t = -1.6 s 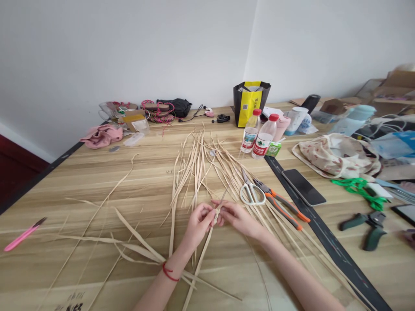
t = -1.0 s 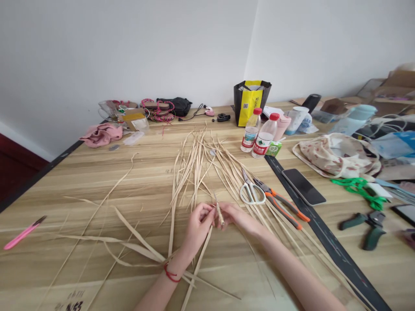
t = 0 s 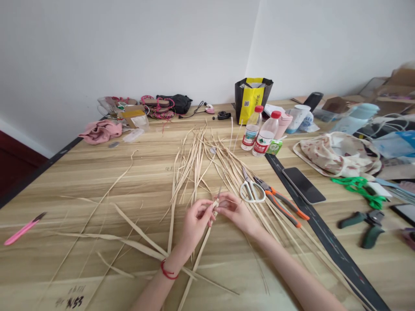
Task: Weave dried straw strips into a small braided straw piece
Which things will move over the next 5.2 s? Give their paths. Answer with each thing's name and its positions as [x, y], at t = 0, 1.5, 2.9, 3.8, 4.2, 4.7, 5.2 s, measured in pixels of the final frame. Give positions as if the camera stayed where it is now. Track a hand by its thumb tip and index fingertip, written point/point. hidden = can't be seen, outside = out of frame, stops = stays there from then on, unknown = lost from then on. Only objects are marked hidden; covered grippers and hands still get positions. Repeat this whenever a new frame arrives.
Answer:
left hand: [215, 207]/[215, 206] [216, 210]/[216, 209] [215, 206]/[212, 209] [205, 208]/[207, 206] [205, 206]/[205, 205] stops
right hand: [216, 210]/[218, 200] [216, 210]/[218, 205] [215, 211]/[208, 201] [216, 207]/[212, 207] [214, 213]/[208, 211] [213, 214]/[212, 216] [214, 209]/[213, 213]

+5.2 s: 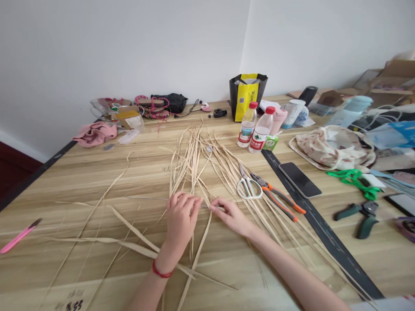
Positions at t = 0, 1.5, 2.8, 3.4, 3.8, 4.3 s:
left hand: [200, 202]/[202, 202] [206, 209]/[208, 213] [203, 204]/[200, 196] [198, 204]/[206, 195] [205, 206]/[213, 195] [206, 208]/[213, 208]
right hand: [211, 207]/[210, 211] [209, 221]/[207, 217] [214, 208]/[214, 216] [221, 196]/[218, 202] [217, 205]/[221, 210] [217, 204]/[220, 210]

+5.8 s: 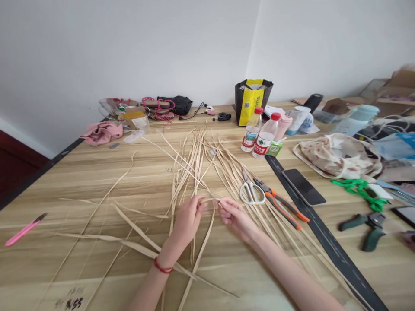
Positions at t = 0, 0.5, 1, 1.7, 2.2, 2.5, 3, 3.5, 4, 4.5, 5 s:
left hand: [205, 205]/[207, 200] [202, 206]/[208, 209] [215, 214]/[219, 221] [221, 220]/[220, 233] [217, 215]/[218, 225] [216, 215]/[213, 200] [201, 204]/[204, 197] [208, 208]/[213, 197] [206, 206]/[209, 206] [204, 205]/[204, 203] [199, 204]/[202, 205]
right hand: [223, 204]/[219, 206] [230, 196]/[222, 196] [231, 194]/[223, 192] [223, 201]/[220, 199] [230, 195]/[223, 193] [230, 195]/[223, 194] [230, 196]/[224, 197] [224, 204]/[220, 206] [227, 201]/[223, 202] stops

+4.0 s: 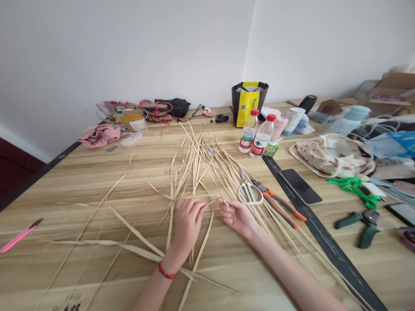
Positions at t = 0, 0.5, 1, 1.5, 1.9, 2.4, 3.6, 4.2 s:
left hand: [204, 208]/[207, 207] [202, 206]/[202, 204] [197, 205]/[201, 207] [207, 210]/[210, 220] [208, 210]/[214, 212] [206, 208]/[208, 209] stops

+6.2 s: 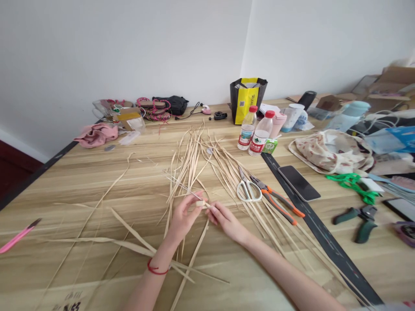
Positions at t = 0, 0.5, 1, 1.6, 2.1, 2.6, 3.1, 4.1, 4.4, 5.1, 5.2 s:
left hand: [203, 206]/[203, 193] [202, 207]/[204, 189] [205, 210]/[210, 199] [203, 204]/[206, 204] [197, 200]/[201, 204] [197, 202]/[200, 200] [201, 202]/[203, 201] [199, 201]/[203, 200] [202, 203]/[208, 202] [199, 204]/[205, 200] [198, 204]/[205, 199]
right hand: [211, 208]/[210, 217] [220, 201]/[216, 212] [218, 206]/[218, 216] [215, 208]/[212, 213] [217, 199]/[213, 208] [213, 208]/[214, 207] [218, 201]/[211, 198] [213, 212]/[205, 197] [216, 210]/[208, 196] [215, 212]/[211, 188] [215, 213]/[210, 190]

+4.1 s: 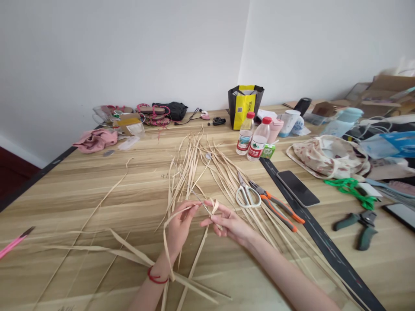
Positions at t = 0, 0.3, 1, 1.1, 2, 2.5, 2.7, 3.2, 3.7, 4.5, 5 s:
left hand: [198, 207]/[201, 206] [201, 209]/[207, 208] [198, 211]/[204, 207] [197, 211]/[203, 205] [190, 214]/[203, 203] [205, 220]/[206, 214] [211, 230]/[212, 223] [219, 226]/[219, 220] [216, 219]/[212, 217] [210, 213]/[211, 218] [211, 214]/[212, 219]
right hand: [212, 219]/[204, 203] [215, 216]/[206, 202] [214, 219]/[210, 193] [214, 220]/[208, 196] [217, 207]/[218, 205] [228, 194]/[224, 198] [229, 193]/[225, 199] [219, 203]/[222, 206] [212, 212]/[214, 213] [213, 210]/[210, 211] [212, 211]/[206, 212]

